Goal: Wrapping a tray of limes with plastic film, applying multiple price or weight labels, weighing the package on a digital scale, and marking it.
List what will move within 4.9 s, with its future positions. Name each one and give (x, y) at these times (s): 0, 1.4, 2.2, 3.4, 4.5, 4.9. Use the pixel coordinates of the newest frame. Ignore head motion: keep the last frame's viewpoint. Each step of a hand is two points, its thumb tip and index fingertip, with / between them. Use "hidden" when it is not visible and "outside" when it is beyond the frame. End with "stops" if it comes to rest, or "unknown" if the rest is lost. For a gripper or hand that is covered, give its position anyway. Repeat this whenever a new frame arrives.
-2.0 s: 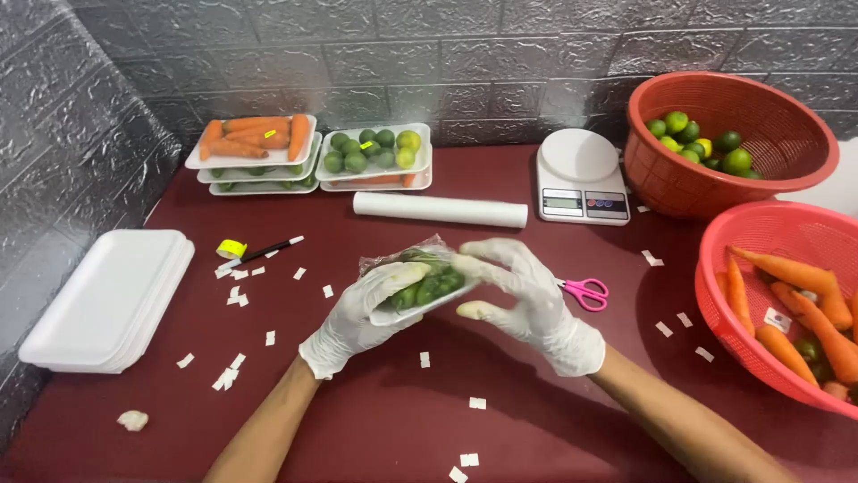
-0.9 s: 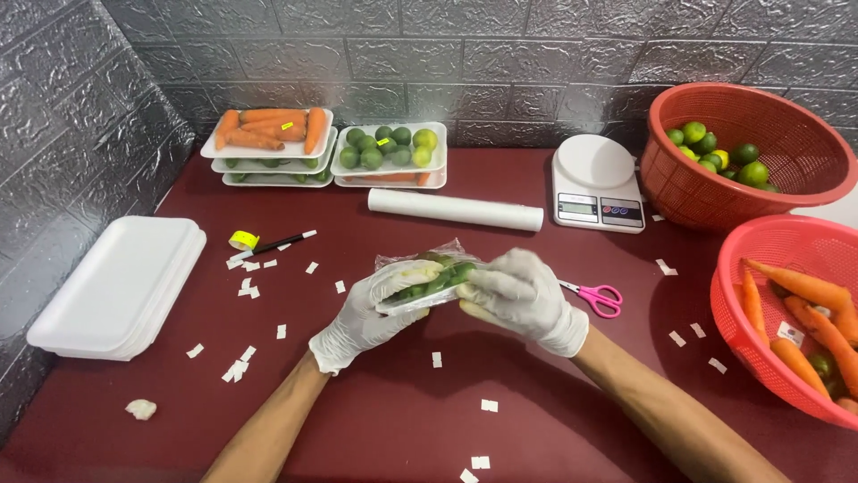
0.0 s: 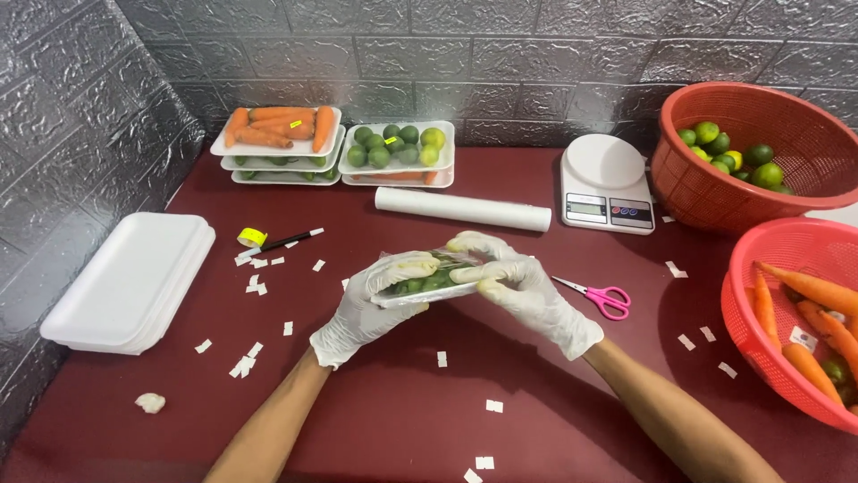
white foam tray of limes in plastic film: (437, 280) (432, 272) (424, 279) (405, 277) (412, 277) (413, 271)
left hand: (437, 302)/(430, 268) (432, 290)/(426, 263) (430, 291)/(423, 266) (395, 287)/(396, 296) (411, 288)/(371, 263) (409, 284)/(384, 254)
right hand: (474, 289)/(453, 274) (437, 307)/(431, 303) (402, 289)/(408, 287) (416, 283)/(419, 275) (414, 292)/(418, 283) (410, 305)/(411, 270)

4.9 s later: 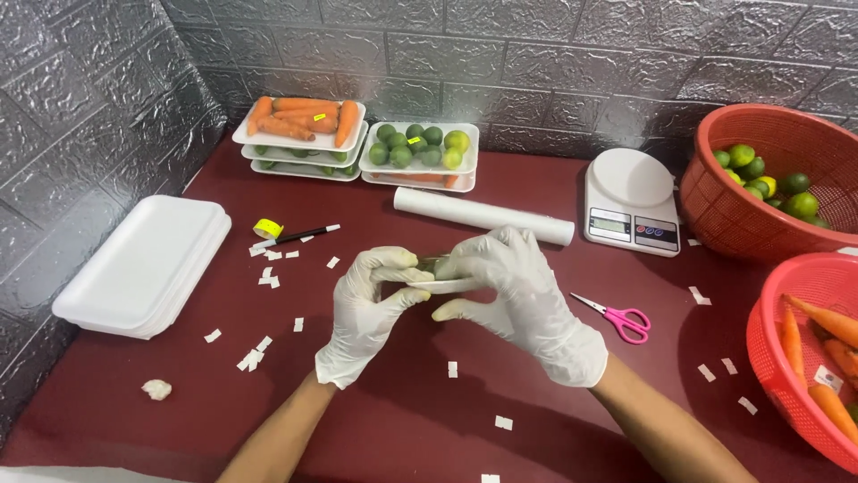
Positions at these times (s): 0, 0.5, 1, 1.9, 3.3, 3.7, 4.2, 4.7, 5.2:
white foam tray of limes in plastic film: (437, 279) (437, 279) (435, 277) (438, 276) (421, 261) (422, 267) (408, 291) (419, 282) (415, 286)
left hand: (431, 292)/(408, 259) (439, 295)/(435, 271) (424, 289)/(420, 269) (427, 291)/(423, 272) (388, 279)/(391, 248) (389, 282)/(394, 255) (424, 319)/(396, 248) (424, 293)/(409, 272) (425, 294)/(412, 276)
right hand: (431, 315)/(436, 278) (443, 289)/(442, 275) (457, 287)/(442, 267) (463, 294)/(452, 269) (473, 268)/(462, 229) (459, 269)/(460, 229) (429, 298)/(432, 275) (461, 275)/(457, 267) (452, 288)/(456, 281)

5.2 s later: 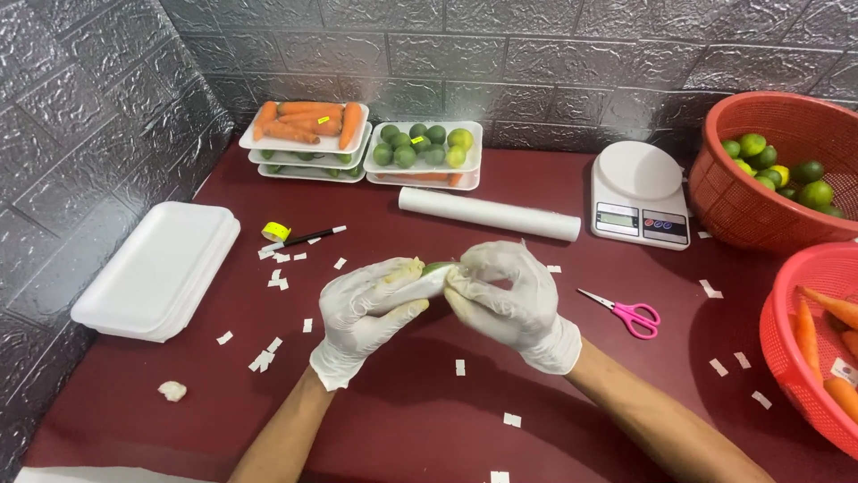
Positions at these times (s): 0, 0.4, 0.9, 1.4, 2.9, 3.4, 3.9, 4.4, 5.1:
white foam tray of limes in plastic film: (418, 286) (420, 285) (425, 296) (428, 300) (437, 295) (430, 300) stops
left hand: (428, 293)/(415, 276) (425, 293)/(413, 273) (432, 305)/(422, 282) (434, 309)/(425, 289) (419, 292)/(406, 259) (413, 293)/(413, 271) (411, 300)/(414, 282) (418, 306)/(419, 288) (419, 300)/(415, 283)
right hand: (455, 287)/(459, 279) (448, 286)/(454, 280) (449, 297)/(448, 284) (444, 310)/(445, 288) (449, 279)/(452, 265) (443, 268)/(440, 261) (450, 277)/(440, 270) (438, 288)/(446, 290) (435, 308)/(448, 265)

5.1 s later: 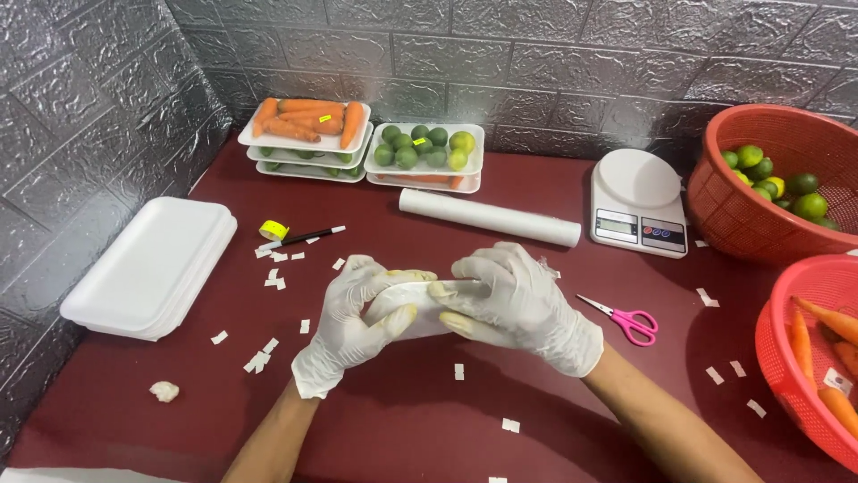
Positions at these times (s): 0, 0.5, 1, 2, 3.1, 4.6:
left hand: (422, 302)/(419, 285) (409, 287)/(411, 281) (403, 281)/(410, 279) (409, 284)/(407, 279) (435, 301)/(423, 291) (416, 284)/(404, 276)
right hand: (438, 311)/(452, 268) (433, 277)/(448, 266) (443, 302)/(436, 261) (456, 282)/(447, 268) (473, 330)/(460, 306) (455, 275)/(450, 254)

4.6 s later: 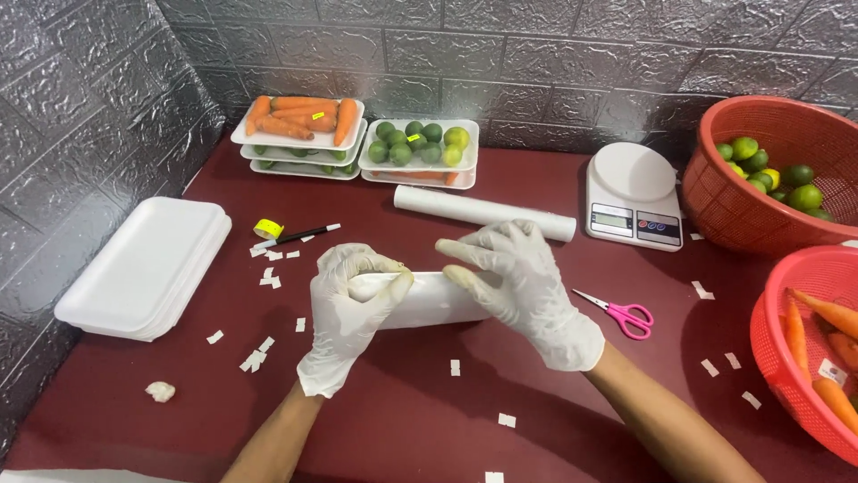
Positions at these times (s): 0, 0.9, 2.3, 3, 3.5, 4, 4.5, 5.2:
left hand: (411, 281)/(399, 273) (409, 281)/(396, 271) (433, 285)/(431, 267) (428, 273)/(426, 264) (433, 281)/(425, 264) (428, 290)/(429, 270) (431, 294)/(436, 276) (424, 272)/(420, 271)
right hand: (450, 271)/(445, 251) (473, 282)/(465, 261) (447, 274)/(455, 252) (447, 284)/(447, 259) (450, 277)/(446, 255) (464, 285)/(455, 267) (452, 267)/(450, 251) (452, 279)/(451, 266)

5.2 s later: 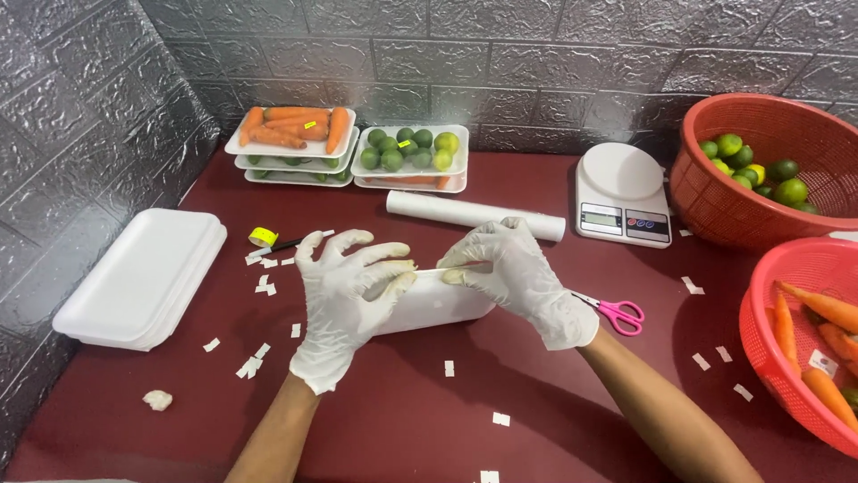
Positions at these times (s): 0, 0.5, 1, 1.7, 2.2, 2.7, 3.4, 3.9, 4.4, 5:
white foam tray of limes in plastic film: (418, 301) (416, 300) (425, 296) (417, 294) (418, 292) (416, 295) (418, 294) (416, 296) (417, 293) (410, 285)
left hand: (413, 274)/(410, 273) (409, 273)/(407, 270) (439, 288)/(437, 261) (469, 260)/(466, 250) (469, 256)/(466, 256) (478, 298)/(474, 283) (450, 268)/(444, 257) (455, 276)/(451, 267) (464, 274)/(466, 262) (466, 247)/(463, 247)
right hand: (442, 281)/(441, 268) (464, 279)/(461, 259) (461, 281)/(466, 266) (462, 271)/(466, 256) (460, 270)/(460, 253) (466, 270)/(460, 261) (468, 275)/(472, 264) (470, 274)/(468, 255) (500, 273)/(496, 258) (489, 261)/(492, 258)

